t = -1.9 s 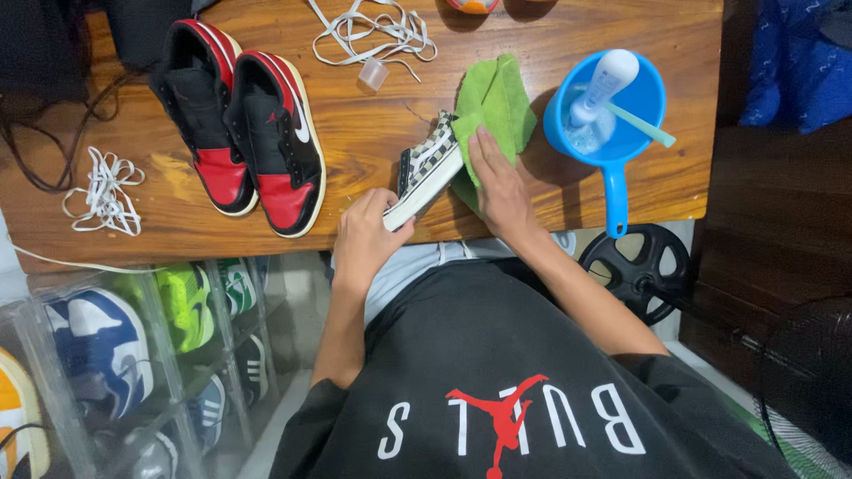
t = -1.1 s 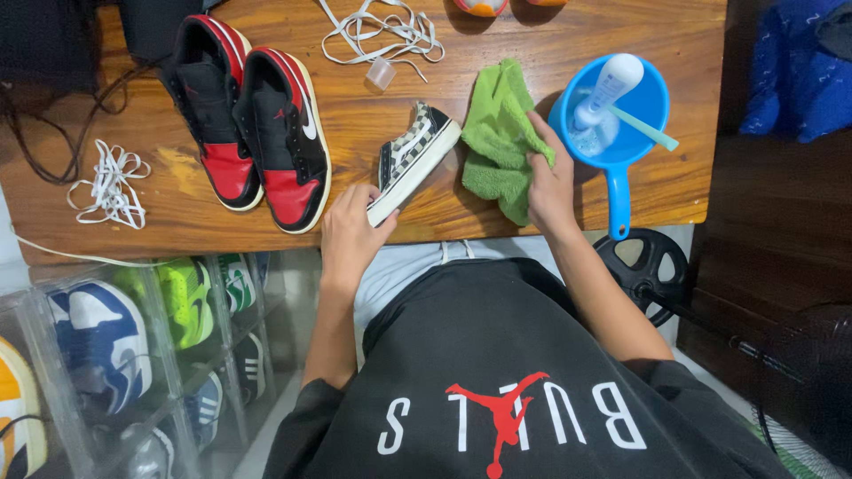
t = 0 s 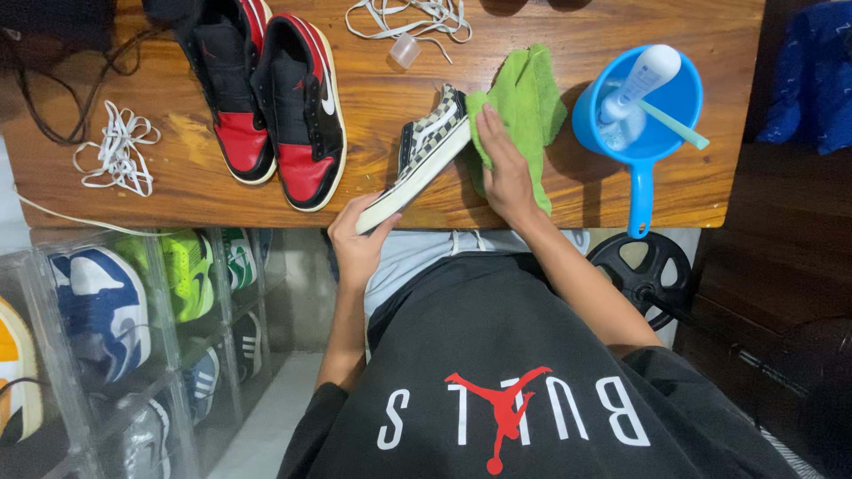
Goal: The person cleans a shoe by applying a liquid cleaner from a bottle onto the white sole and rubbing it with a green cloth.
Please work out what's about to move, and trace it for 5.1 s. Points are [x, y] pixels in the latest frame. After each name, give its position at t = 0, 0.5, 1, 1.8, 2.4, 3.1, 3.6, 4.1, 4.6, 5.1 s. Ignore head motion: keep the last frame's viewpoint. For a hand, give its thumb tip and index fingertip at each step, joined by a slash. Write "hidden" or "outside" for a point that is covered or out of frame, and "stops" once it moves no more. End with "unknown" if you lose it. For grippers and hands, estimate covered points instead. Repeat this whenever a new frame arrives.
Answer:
black and white checkered sneaker: [423, 154] [420, 149] [427, 147] [431, 150] [420, 153] [423, 152] [423, 150] [437, 140] [421, 154] [424, 152]
green cloth: [518, 113] [513, 122] [483, 159] [466, 178] [483, 155] [474, 163] [474, 164] [466, 168] [470, 172] [470, 177]
left hand: [397, 214]/[378, 195] [399, 205]/[385, 186] [401, 204]/[383, 184] [392, 217]/[385, 194] [387, 213]/[374, 197] [396, 209]/[382, 194] [398, 206]/[386, 192] [408, 203]/[393, 181] [405, 205]/[388, 190] [408, 207]/[390, 192]
right hand: [491, 161]/[477, 106] [466, 175]/[447, 129] [472, 181]/[446, 154] [447, 238]/[409, 208] [503, 154]/[500, 101] [491, 167]/[467, 122] [491, 159]/[477, 107] [442, 221]/[408, 185] [477, 192]/[459, 136] [487, 159]/[468, 116]

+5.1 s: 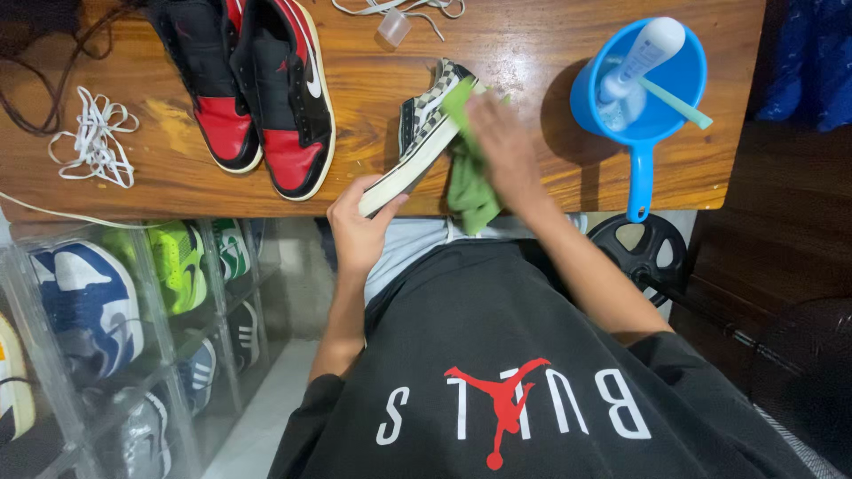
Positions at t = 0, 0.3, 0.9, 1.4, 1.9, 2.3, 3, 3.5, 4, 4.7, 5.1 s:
black and white checkered sneaker: [419, 137] [418, 135] [413, 142] [422, 139] [430, 140] [442, 145] [426, 132] [430, 130] [426, 129] [440, 133] [447, 134]
green cloth: [467, 162] [477, 153] [462, 156] [469, 160] [482, 159] [515, 137] stops
white shoe cleaner bottle: [644, 56] [644, 56] [644, 56] [644, 56] [644, 56] [651, 66] [650, 96] [696, 101] [683, 100] [588, 150] [517, 177]
left hand: [404, 195]/[385, 179] [394, 197]/[377, 182] [390, 203]/[376, 192] [397, 206]/[383, 196] [401, 211]/[391, 199] [403, 213]/[397, 193] [410, 179]/[371, 158] [401, 180]/[371, 157] [394, 182]/[366, 162] [416, 194]/[392, 175] [422, 206]/[404, 179]
right hand: [485, 143]/[465, 97] [505, 150]/[499, 100] [471, 149]/[444, 106] [490, 123]/[481, 57] [499, 150]/[511, 94] [647, 96]/[674, 53] [617, 112]/[645, 78] [691, 98]/[705, 82] [668, 100]/[682, 93] [620, 143]/[593, 130] [492, 188]/[511, 162]

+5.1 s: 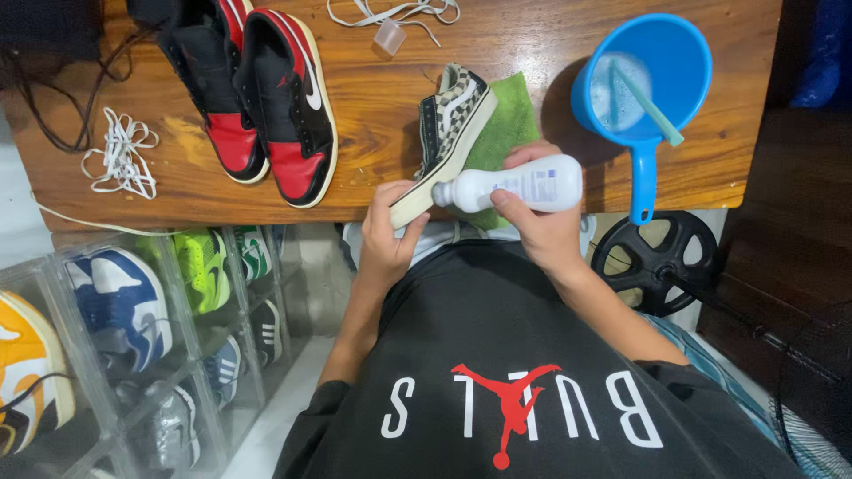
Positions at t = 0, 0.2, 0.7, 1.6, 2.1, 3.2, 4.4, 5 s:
black and white checkered sneaker: [450, 140] [451, 144] [458, 144] [465, 142] [465, 139] [464, 145] [464, 142] [470, 138]
white shoe cleaner bottle: [513, 186] [524, 186] [533, 187] [545, 222] [538, 223] [546, 174] [549, 167] [537, 232]
left hand: [427, 212]/[408, 187] [432, 218]/[414, 190] [441, 220]/[430, 193] [454, 219]/[452, 194] [463, 229]/[452, 192] [446, 228]/[441, 196] [445, 228]/[438, 199] [463, 231]/[454, 195]
right hand: [494, 195]/[513, 168] [492, 191]/[506, 167] [497, 193]/[501, 173] [500, 216]/[513, 194] [495, 214]/[502, 197] [501, 180]/[509, 166] [510, 172]/[519, 149] [500, 221]/[508, 188]

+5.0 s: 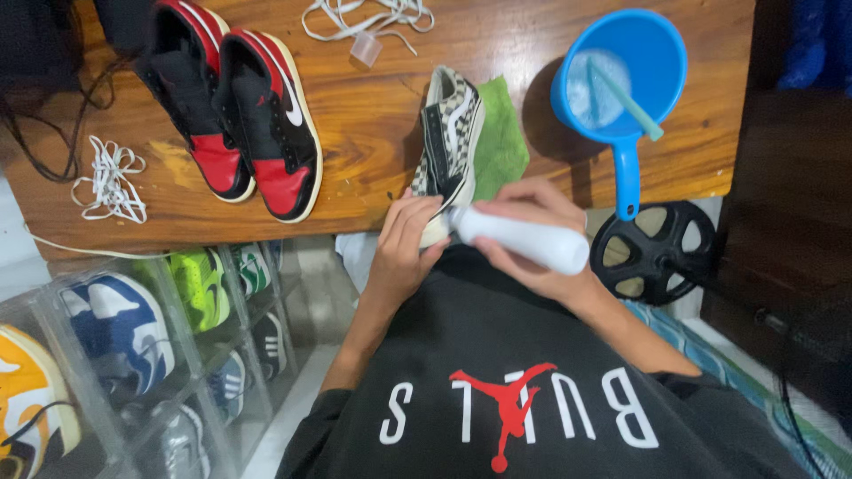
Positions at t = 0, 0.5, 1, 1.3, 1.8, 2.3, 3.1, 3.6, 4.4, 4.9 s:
white shoe cleaner bottle: [519, 238] [528, 213] [533, 184] [527, 209] [543, 196] [532, 184] [508, 219] [511, 215] [502, 255] [509, 245]
left hand: [450, 240]/[437, 205] [454, 241]/[445, 204] [455, 239]/[443, 202] [453, 238]/[439, 202] [445, 233]/[430, 199] [422, 228]/[409, 197] [423, 230]/[410, 199] [432, 232]/[416, 200] stops
right hand: [483, 230]/[487, 197] [485, 214]/[492, 192] [483, 204]/[492, 183] [483, 212]/[489, 191] [502, 207]/[506, 175] [516, 198]/[529, 167] [482, 230]/[492, 207] [480, 229]/[493, 207] [478, 248]/[489, 224] [480, 241]/[491, 216]

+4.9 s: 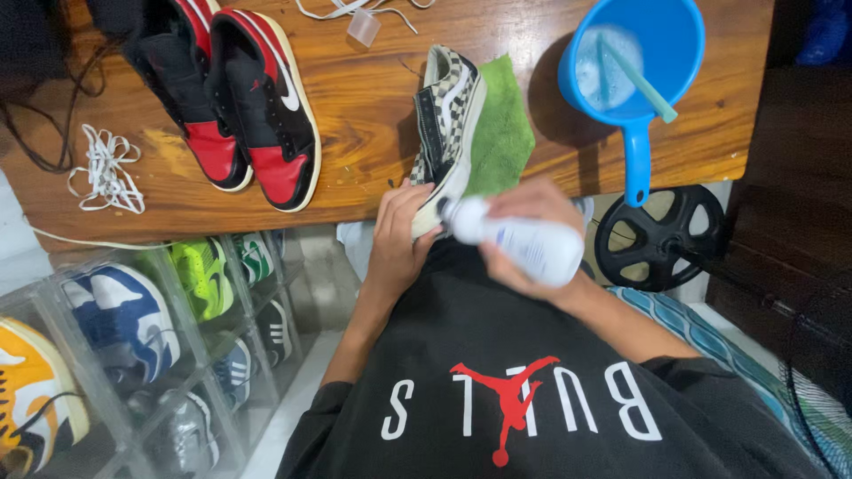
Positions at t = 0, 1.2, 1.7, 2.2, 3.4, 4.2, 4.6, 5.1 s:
white shoe cleaner bottle: [516, 239] [507, 249] [502, 246] [509, 219] [509, 177] [515, 183] stops
left hand: [443, 225]/[427, 193] [441, 225]/[426, 193] [441, 226]/[427, 193] [428, 229]/[413, 199] [417, 231]/[404, 205] stops
right hand: [487, 235]/[499, 209] [482, 245]/[493, 219] [475, 240]/[489, 216] [482, 221]/[493, 198] [503, 197]/[496, 156] [492, 191]/[501, 164] [497, 185]/[497, 157] [494, 186]/[496, 158]

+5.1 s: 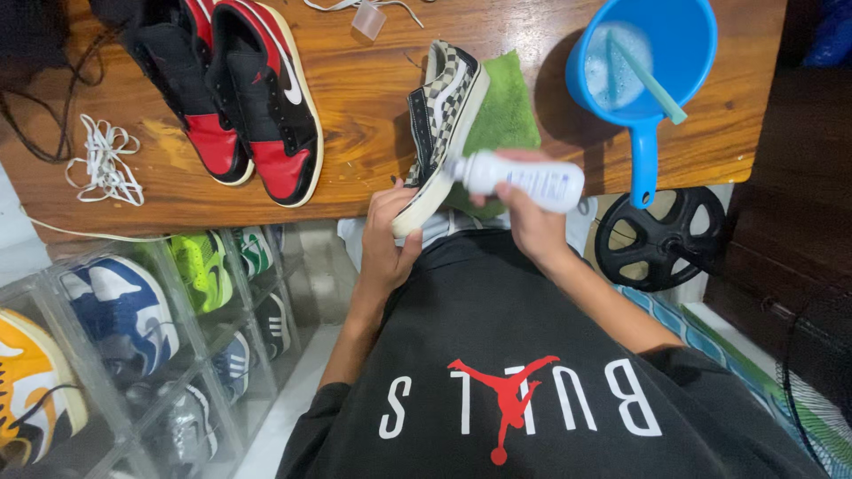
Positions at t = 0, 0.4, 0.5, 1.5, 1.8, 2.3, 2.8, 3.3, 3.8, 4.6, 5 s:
white shoe cleaner bottle: [522, 180] [524, 186] [524, 186] [504, 215] [515, 221] [521, 230] [515, 244] [500, 260] [503, 262] [516, 218] [511, 211]
left hand: [423, 225]/[412, 199] [427, 225]/[414, 199] [426, 225]/[413, 198] [421, 216]/[410, 187] [442, 216]/[422, 184] [452, 219]/[431, 185] [452, 221]/[431, 185] [446, 223]/[435, 188] [451, 228]/[441, 192] [433, 222]/[416, 190] [423, 219]/[409, 186]
right hand: [500, 182]/[502, 154] [505, 190]/[508, 162] [502, 190]/[506, 162] [490, 208]/[501, 178] [486, 228]/[495, 194] [487, 239]/[493, 215] [483, 239]/[489, 211] [476, 240]/[478, 220] [482, 242]/[482, 219] [486, 227]/[494, 198] [489, 206]/[498, 176]

